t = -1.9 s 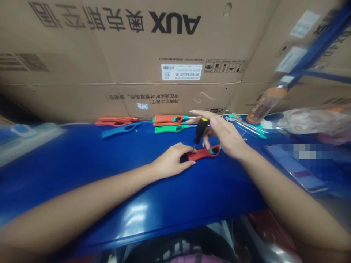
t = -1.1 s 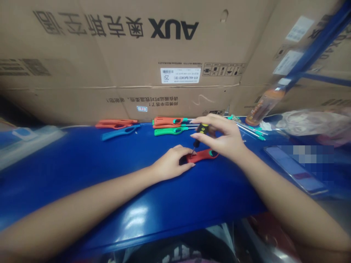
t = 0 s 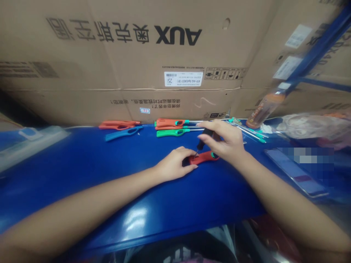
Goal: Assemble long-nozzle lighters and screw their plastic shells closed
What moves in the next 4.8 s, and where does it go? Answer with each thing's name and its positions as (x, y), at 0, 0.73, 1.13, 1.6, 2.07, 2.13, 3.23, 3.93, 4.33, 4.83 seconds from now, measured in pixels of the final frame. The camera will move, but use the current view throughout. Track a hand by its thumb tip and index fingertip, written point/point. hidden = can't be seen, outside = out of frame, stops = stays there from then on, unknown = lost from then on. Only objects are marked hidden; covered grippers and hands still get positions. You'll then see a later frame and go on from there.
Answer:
red long-nozzle lighter: (207, 156) (207, 157) (207, 157) (207, 156) (204, 158) (203, 159) (207, 157) (207, 157) (207, 158) (190, 157)
black and yellow screwdriver: (203, 141) (199, 136) (200, 137) (203, 139) (198, 141) (198, 140) (202, 141) (199, 141) (201, 139) (231, 115)
left hand: (197, 167)/(200, 157) (197, 167)/(200, 158) (197, 167)/(200, 158) (197, 167)/(200, 157) (196, 167)/(199, 159) (196, 167)/(199, 159) (197, 167)/(199, 159) (196, 167)/(200, 158) (196, 167)/(199, 160) (172, 161)/(183, 154)
right hand: (201, 135)/(194, 126) (205, 130)/(193, 122) (199, 132)/(196, 124) (200, 138)/(195, 124) (199, 139)/(190, 125) (196, 141)/(193, 127) (201, 141)/(195, 130) (201, 137)/(190, 133) (193, 142)/(193, 135) (229, 111)/(235, 106)

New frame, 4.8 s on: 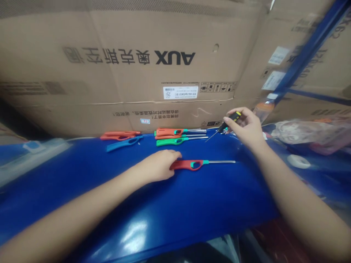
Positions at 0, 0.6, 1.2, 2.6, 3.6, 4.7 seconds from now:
red long-nozzle lighter: (190, 165) (175, 133) (176, 130) (174, 132) stops
black and yellow screwdriver: (225, 124) (227, 140) hidden (229, 147) stops
left hand: (172, 170)/(182, 162) (168, 140)/(168, 139) (171, 139)/(172, 137) (169, 145)/(160, 129) (172, 149)/(167, 128) (120, 147)/(120, 144)
right hand: (223, 121)/(229, 116) (232, 148)/(224, 142) (216, 147)/(214, 141) (198, 148)/(200, 135) (197, 148)/(199, 136) (203, 148)/(200, 133)

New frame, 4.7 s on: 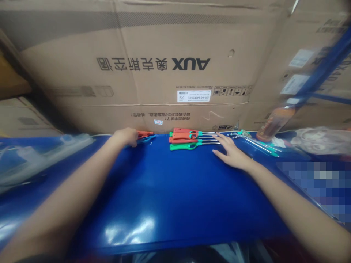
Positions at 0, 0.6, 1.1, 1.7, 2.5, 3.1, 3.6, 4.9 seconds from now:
red long-nozzle lighter: (186, 135) (186, 135) (186, 135) (197, 140) (190, 142) stops
blue lighter shell cover half: (144, 140) (155, 143) (195, 165) (200, 161) (202, 159) (210, 151) (205, 160) (203, 160)
blue lighter shell base half: (144, 141) (155, 144) (195, 166) (201, 162) (205, 161) (206, 170) stops
left hand: (135, 145)/(136, 142) (143, 150)/(144, 147) (186, 171)/(188, 166) (195, 146)/(196, 140) (184, 149)/(186, 143) (192, 159)/(198, 151) (197, 171)/(201, 160) (193, 167)/(200, 164)
right hand: (213, 150)/(211, 136) (212, 152)/(207, 139) (204, 170)/(200, 162) (212, 167)/(212, 166) (210, 167)/(214, 162) (218, 148)/(224, 156) (213, 169)/(215, 166) (210, 166)/(210, 167)

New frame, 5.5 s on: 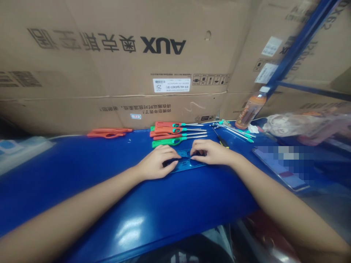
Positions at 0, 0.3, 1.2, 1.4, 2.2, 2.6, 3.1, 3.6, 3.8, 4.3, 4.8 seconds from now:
metal nozzle with gas tube: hidden hidden (233, 128) (231, 119) (195, 145) (197, 153) (198, 148) (197, 148) (195, 152) (196, 154) (187, 159)
left hand: (177, 163)/(183, 160) (180, 174)/(186, 161) (180, 172)/(184, 163) (178, 170)/(182, 163) (166, 144)/(172, 151) (173, 151)/(174, 152) (175, 154)/(177, 160) (176, 155)/(178, 152) (181, 158)/(182, 156) (183, 162)/(182, 161) (184, 163)/(183, 163)
right hand: (193, 157)/(192, 156) (227, 128)/(226, 128) (231, 131)/(232, 131) (231, 123)/(232, 122) (197, 148)/(199, 148) (199, 156)/(201, 154) (201, 151)/(202, 150) (199, 151)/(201, 150) (197, 155)/(198, 154) (197, 159)/(194, 156) (187, 163)/(185, 162)

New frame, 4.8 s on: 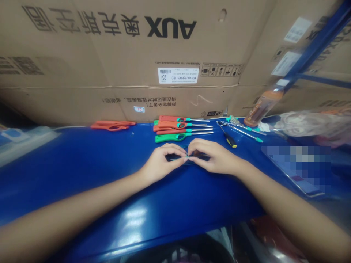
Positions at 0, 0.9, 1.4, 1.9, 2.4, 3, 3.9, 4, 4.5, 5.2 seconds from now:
metal nozzle with gas tube: (191, 156) (192, 155) (191, 159) (192, 163) (196, 160) (205, 156) (210, 156) (210, 156) (208, 155) (204, 156)
right hand: (191, 160)/(189, 159) (192, 159)/(188, 159) (195, 161)/(192, 160) (203, 166)/(196, 167) (205, 164)/(195, 164) (210, 158)/(209, 158) (219, 155)/(219, 159) (221, 154)/(219, 158) (221, 152)/(219, 157) (213, 157)/(212, 162)

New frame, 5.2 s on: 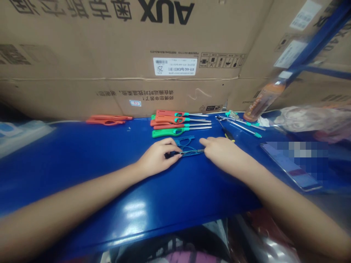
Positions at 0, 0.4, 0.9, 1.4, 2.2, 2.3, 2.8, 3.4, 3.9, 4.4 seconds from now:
metal nozzle with gas tube: (201, 151) (202, 152) (200, 153) (199, 152) (192, 152) (191, 152) (185, 151) (185, 152) (191, 153) (200, 155)
right hand: (210, 152)/(209, 157) (211, 151)/(211, 154) (206, 151)/(203, 157) (207, 151)/(208, 157) (193, 155)/(190, 154) (191, 155)/(188, 153) (189, 156)/(191, 157) (189, 160)/(190, 159) (198, 162)/(192, 161) (205, 156)/(201, 154)

